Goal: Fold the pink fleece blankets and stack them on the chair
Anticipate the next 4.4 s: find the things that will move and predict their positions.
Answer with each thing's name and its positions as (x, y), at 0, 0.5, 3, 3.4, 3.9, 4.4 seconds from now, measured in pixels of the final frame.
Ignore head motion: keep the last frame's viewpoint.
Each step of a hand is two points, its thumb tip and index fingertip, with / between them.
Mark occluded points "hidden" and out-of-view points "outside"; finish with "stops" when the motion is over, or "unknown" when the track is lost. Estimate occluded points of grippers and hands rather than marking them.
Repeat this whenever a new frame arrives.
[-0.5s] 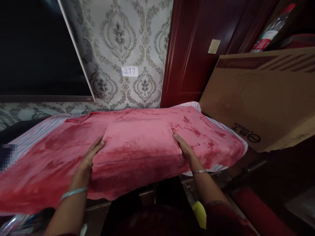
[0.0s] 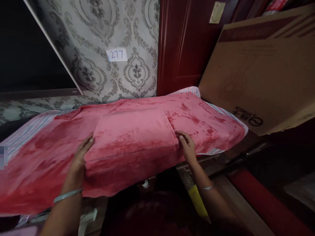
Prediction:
folded pink fleece blanket: (132, 137) (133, 137) (134, 137) (134, 143) (134, 138) (130, 125)
left hand: (93, 141)/(95, 138) (91, 153)/(92, 152) (96, 148)/(88, 140) (93, 155)/(92, 151) (97, 142)/(86, 134) (107, 142)/(83, 129)
right hand: (180, 135)/(176, 133) (174, 143)/(174, 142) (177, 140)/(175, 140) (165, 144)/(164, 146) (156, 134)/(159, 134) (159, 108)/(159, 106)

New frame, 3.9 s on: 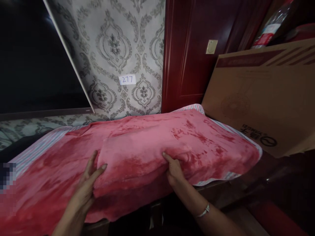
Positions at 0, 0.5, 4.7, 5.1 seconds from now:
folded pink fleece blanket: (142, 157) (138, 144) hidden hidden
left hand: (106, 161)/(96, 151) (117, 163)/(96, 148) outside unknown
right hand: (164, 153)/(166, 153) (167, 126)/(167, 125) unknown

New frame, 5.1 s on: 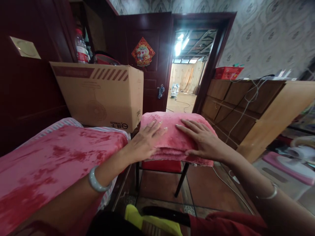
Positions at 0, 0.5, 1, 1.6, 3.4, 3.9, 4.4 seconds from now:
left hand: (158, 147)/(167, 130) (156, 153)/(162, 146) (165, 136)/(164, 129) (172, 132)/(167, 117) unknown
right hand: (185, 146)/(177, 126) (187, 149)/(179, 143) (175, 123)/(175, 115) (176, 125)/(175, 117) (154, 144)/(150, 132) (143, 163)/(137, 148) outside/(39, 235)

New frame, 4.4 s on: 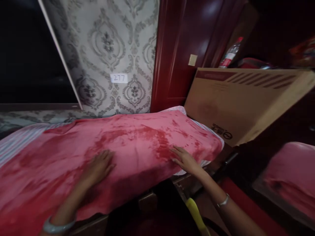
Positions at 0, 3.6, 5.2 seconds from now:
large pink fleece blanket: (125, 154) (139, 154) (123, 147)
left hand: (113, 163)/(114, 154) outside unknown
right hand: (172, 158)/(168, 149) (160, 149)/(159, 143) (201, 129)/(201, 129)

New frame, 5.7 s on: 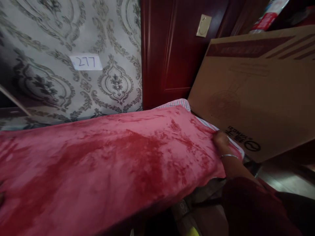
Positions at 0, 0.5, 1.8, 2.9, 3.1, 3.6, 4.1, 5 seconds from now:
large pink fleece blanket: (94, 167) (117, 175) (116, 176) (114, 179) (109, 180) stops
right hand: (214, 135)/(215, 134) (159, 152)/(157, 152) (108, 169)/(108, 170) (109, 166)/(108, 170) (106, 168)/(106, 169) (105, 169)/(103, 173) (104, 168)/(102, 171) (103, 168)/(100, 169)

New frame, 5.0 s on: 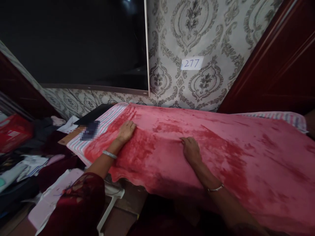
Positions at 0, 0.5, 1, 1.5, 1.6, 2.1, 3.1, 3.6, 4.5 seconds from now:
left hand: (134, 127)/(136, 129) (135, 129)/(137, 131) (116, 127)/(116, 127) (104, 118)/(104, 117) (103, 115)/(104, 115) (106, 119)/(108, 119) (130, 132)/(131, 133) unknown
right hand: (183, 141)/(179, 141) (186, 141)/(182, 143) (184, 143)/(182, 145) (185, 143)/(182, 143) (185, 142)/(183, 143) (186, 142)/(183, 142) (185, 142)/(182, 142) (184, 140)/(179, 140) (208, 151)/(209, 141)

